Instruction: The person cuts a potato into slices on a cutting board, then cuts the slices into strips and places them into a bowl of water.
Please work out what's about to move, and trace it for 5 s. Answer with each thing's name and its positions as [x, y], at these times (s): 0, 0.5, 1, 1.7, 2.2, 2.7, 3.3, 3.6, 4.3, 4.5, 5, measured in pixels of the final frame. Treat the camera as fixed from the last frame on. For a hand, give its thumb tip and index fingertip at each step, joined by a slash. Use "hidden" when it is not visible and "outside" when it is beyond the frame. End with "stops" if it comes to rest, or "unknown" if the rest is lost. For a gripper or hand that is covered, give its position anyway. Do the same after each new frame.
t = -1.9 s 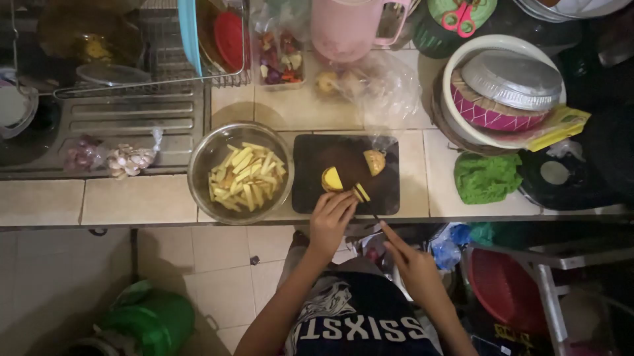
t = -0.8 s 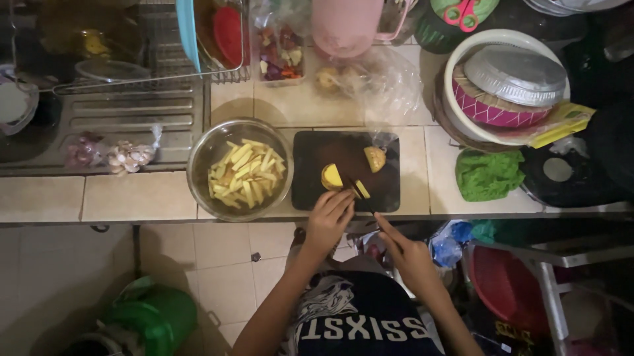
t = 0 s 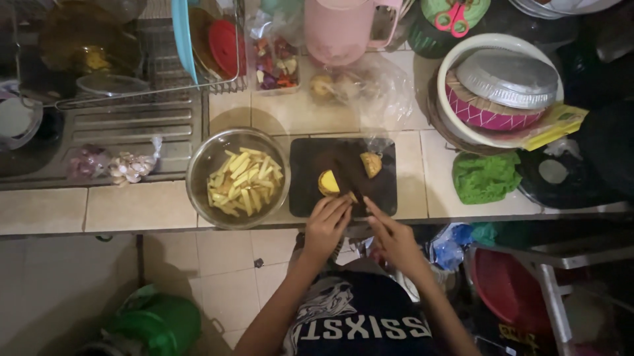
dark-bladed kitchen knife: [355, 188] [399, 191] [394, 197] [393, 191] [387, 188] [391, 192] [383, 188] [361, 193] [348, 195] stops
bunch of potato strips: [353, 198] hidden hidden hidden [252, 163] hidden hidden hidden hidden hidden hidden
left hand: [348, 210]/[347, 201] [357, 212]/[369, 188] [356, 208]/[362, 191] [363, 210]/[368, 195] [276, 182]/[258, 157] [354, 223]/[362, 207] [300, 190]/[296, 173] [338, 201]/[321, 164] [342, 200]/[329, 171] [342, 199]/[327, 172] [345, 202]/[332, 175]
right hand: [369, 222]/[367, 197] [411, 221]/[404, 197] [407, 226]/[401, 201] [407, 226]/[401, 201] [403, 220]/[396, 195] [404, 223]/[398, 198] [399, 224]/[393, 199] [373, 229]/[372, 203] [351, 230]/[351, 203] [362, 232]/[371, 201] [359, 228]/[361, 196]

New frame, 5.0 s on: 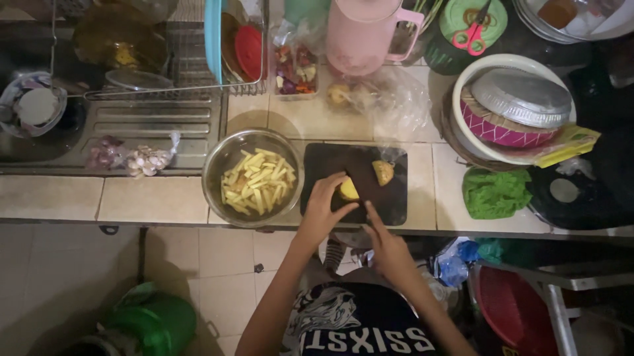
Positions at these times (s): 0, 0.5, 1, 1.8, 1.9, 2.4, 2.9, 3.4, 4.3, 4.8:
dark-bladed kitchen knife: [363, 198] [364, 197] [365, 196] [365, 197] [365, 197] [366, 204] [371, 211] [368, 210] [385, 199] [383, 199]
left hand: [355, 205]/[345, 178] [353, 204]/[348, 187] [353, 204]/[347, 191] [352, 203]/[347, 190] [351, 202]/[347, 189] [351, 202]/[348, 191] [353, 203]/[346, 192] [351, 203]/[344, 192] [353, 201]/[341, 181] [356, 196]/[345, 170]
right hand: [367, 232]/[371, 200] [374, 237]/[373, 209] [372, 235]/[373, 206] [373, 235]/[374, 206] [374, 236]/[375, 207] [374, 243]/[373, 213] [376, 245]/[386, 236] [376, 245]/[387, 242] [395, 231]/[396, 230] [395, 231]/[393, 235]

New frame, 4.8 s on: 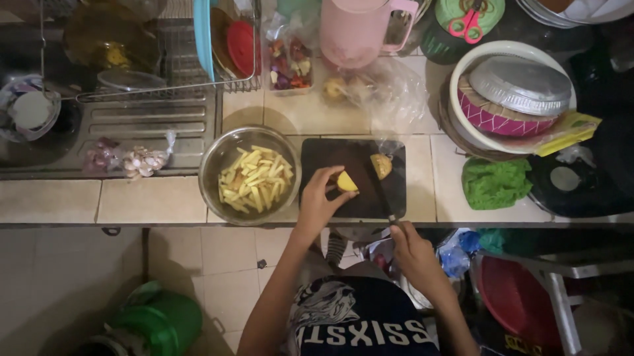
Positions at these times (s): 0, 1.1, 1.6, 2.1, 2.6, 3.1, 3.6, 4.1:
dark-bladed kitchen knife: [382, 196] [385, 195] [384, 195] [384, 197] [380, 198] [380, 200] [377, 203] [364, 203]
half-round potato slice: [347, 181] [343, 177] [333, 156] [323, 147] [330, 149] [334, 147] [333, 170] [331, 194]
left hand: [355, 194]/[343, 168] [352, 187]/[340, 164] [342, 166]/[329, 143] [330, 156]/[316, 133] [329, 154]/[328, 137] [332, 147]/[327, 135] [318, 136]/[318, 129] [332, 187]/[326, 177]
right hand: [394, 228]/[393, 232] [396, 226]/[395, 235] [394, 227]/[392, 234] [395, 228]/[394, 229] [393, 229]/[393, 230] [392, 230]/[393, 231] [389, 230]/[389, 231] [379, 233]/[382, 232]

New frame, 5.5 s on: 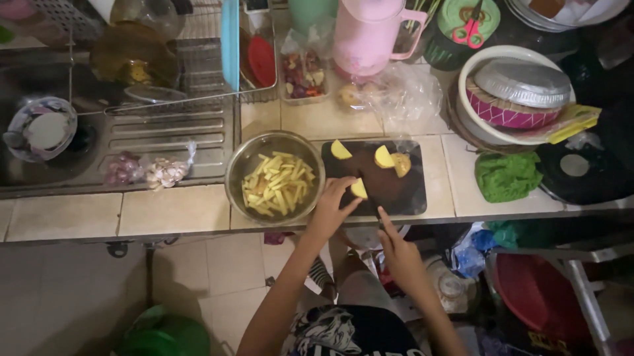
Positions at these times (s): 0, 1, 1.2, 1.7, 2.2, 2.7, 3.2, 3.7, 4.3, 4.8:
dark-bladed kitchen knife: [373, 203] [374, 200] [372, 199] [371, 205] [368, 200] [362, 192] [366, 200] [362, 195] [366, 202] [368, 204]
right hand: [379, 235]/[381, 207] [380, 235]/[381, 208] [377, 235]/[379, 207] [377, 245]/[380, 218] [376, 240]/[377, 216] [368, 226]/[370, 202] [373, 236]/[374, 211] [369, 230]/[369, 206] [375, 237]/[376, 213] [375, 238]/[376, 214]

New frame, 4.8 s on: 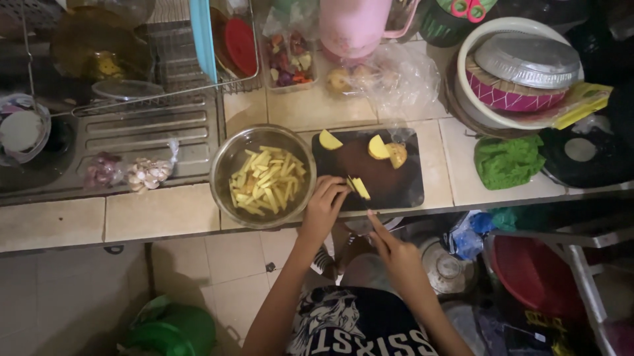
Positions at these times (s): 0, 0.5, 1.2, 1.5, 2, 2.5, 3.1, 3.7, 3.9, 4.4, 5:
dark-bladed kitchen knife: [362, 202] [355, 189] [387, 187] [396, 184] [396, 186] [381, 192] [370, 194] [368, 194] [370, 193] [382, 194] [373, 190]
half-round potato slice: [359, 187] [359, 187] [363, 187] [343, 183] [313, 178] [281, 172] hidden hidden hidden hidden hidden
small potato piece: hidden hidden hidden hidden hidden hidden hidden [268, 174] [282, 171] [361, 185] [364, 186]
left hand: [346, 193]/[344, 187] [347, 193]/[344, 188] [371, 195]/[364, 171] [370, 194]/[373, 171] [359, 189]/[367, 168] [278, 178]/[285, 162] [254, 169]/[252, 153] [273, 177]/[266, 165] [283, 176]/[285, 161] [364, 188]/[362, 177] [363, 188]/[361, 178]
right hand: [371, 238]/[371, 212] [365, 225]/[364, 200] [396, 226]/[396, 200] [405, 227]/[403, 201] [407, 232]/[405, 206] [394, 232]/[391, 205] [384, 235]/[384, 208] [383, 235]/[381, 207] [384, 234]/[382, 205] [393, 228]/[390, 229] [377, 229]/[380, 200]

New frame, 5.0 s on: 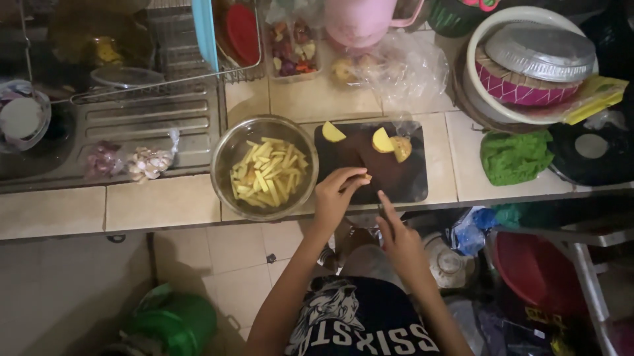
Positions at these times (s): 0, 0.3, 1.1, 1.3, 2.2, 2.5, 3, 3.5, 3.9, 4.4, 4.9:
left hand: [364, 179]/[363, 169] [365, 181]/[364, 171] [360, 175]/[357, 166] [358, 176]/[357, 168] [357, 175]/[355, 168] [353, 174]/[353, 169] [352, 173]/[352, 168] [354, 174]/[352, 169] [355, 173]/[353, 168] [354, 175]/[353, 170] [355, 180]/[359, 176]

